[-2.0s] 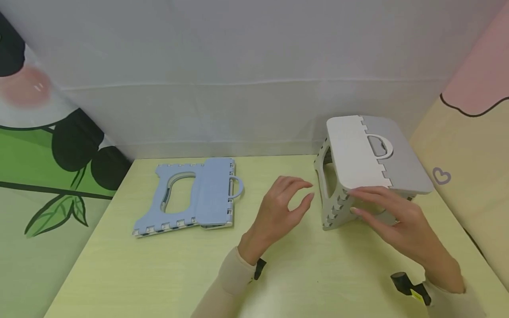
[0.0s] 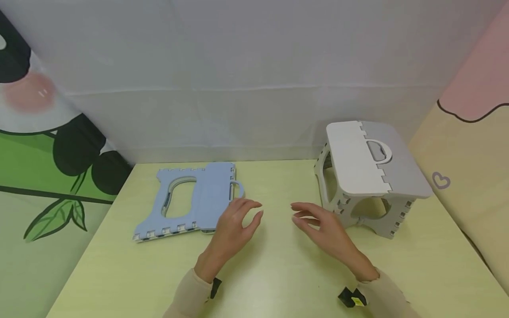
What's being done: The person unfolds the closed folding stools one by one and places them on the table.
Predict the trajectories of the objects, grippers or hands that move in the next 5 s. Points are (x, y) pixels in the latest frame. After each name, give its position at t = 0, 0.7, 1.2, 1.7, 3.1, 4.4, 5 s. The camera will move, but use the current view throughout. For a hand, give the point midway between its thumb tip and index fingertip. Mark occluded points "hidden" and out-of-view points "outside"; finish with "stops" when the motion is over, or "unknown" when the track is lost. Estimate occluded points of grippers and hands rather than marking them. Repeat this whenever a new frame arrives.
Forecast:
left hand: (254, 210) (237, 213) (226, 213) (215, 213) (180, 215) (172, 222) (174, 224)
right hand: (286, 213) (276, 208) (268, 205) (263, 203) (241, 202) (227, 203) (225, 206)

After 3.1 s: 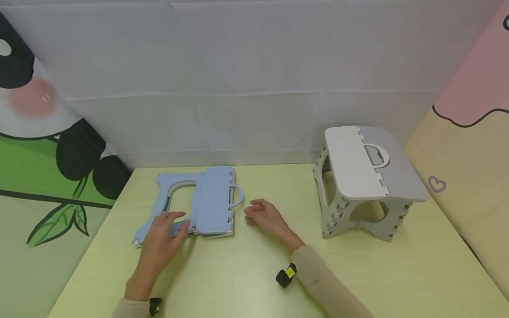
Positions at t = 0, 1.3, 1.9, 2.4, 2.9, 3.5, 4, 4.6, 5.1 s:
blue and white folding stool: (195, 204) (194, 204) (195, 204) (196, 204) (200, 203) (206, 200) (212, 197) (219, 193) (223, 192)
left hand: (181, 219) (173, 225) (174, 228) (176, 228) (179, 227) (184, 227) (190, 226) (196, 224) (200, 224)
right hand: (241, 205) (228, 206) (225, 209) (227, 210) (230, 208) (235, 204) (239, 199) (245, 193) (247, 190)

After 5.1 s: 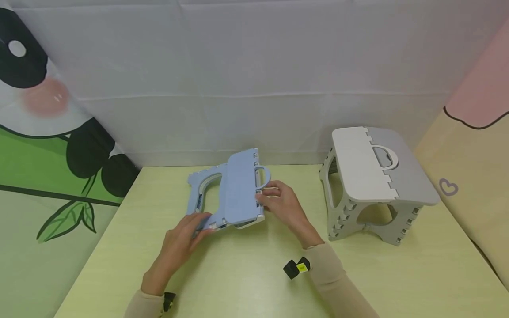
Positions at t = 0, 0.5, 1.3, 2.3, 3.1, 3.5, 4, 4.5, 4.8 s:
blue and white folding stool: (228, 192) (232, 189) (237, 186) (243, 182) (247, 179) (249, 179) stops
left hand: (205, 223) (209, 222) (214, 222) (221, 221) (228, 218) (231, 218) (237, 217) (240, 216) (242, 216)
right hand: (252, 190) (254, 187) (258, 180) (260, 174) (260, 171) (259, 171) (257, 167) (253, 165) (250, 166)

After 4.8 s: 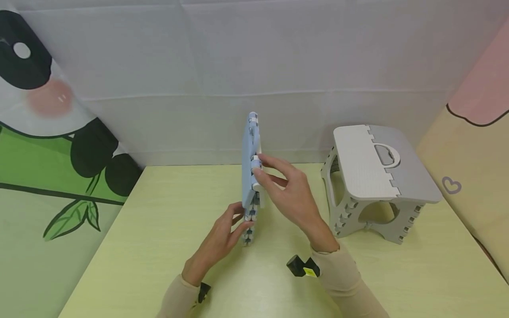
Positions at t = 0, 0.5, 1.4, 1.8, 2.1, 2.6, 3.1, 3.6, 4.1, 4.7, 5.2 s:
right hand: (250, 164) (245, 166) (254, 183) (254, 197) (253, 203) (249, 212) (246, 215) (244, 216) (244, 217) (249, 216) (252, 216)

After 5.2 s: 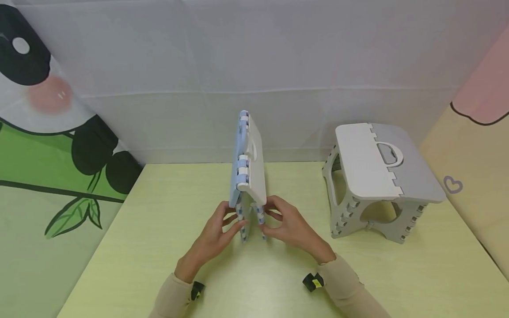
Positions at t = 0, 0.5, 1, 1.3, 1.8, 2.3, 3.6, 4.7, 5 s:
left hand: (235, 214) (232, 214) (228, 214) (228, 214) (226, 214) (224, 213) (221, 214) stops
right hand: (253, 214) (256, 215) (260, 214) (263, 214) (267, 214) (269, 213) stops

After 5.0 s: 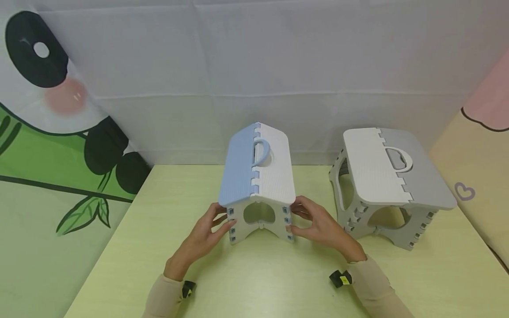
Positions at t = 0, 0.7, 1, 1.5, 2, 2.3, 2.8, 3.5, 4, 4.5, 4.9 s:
left hand: (226, 216) (228, 216) (227, 213) (215, 205) (207, 194) (209, 191) (221, 189) (232, 194) stops
right hand: (280, 217) (280, 218) (282, 217) (288, 203) (295, 190) (292, 187) (279, 188) (268, 194) stops

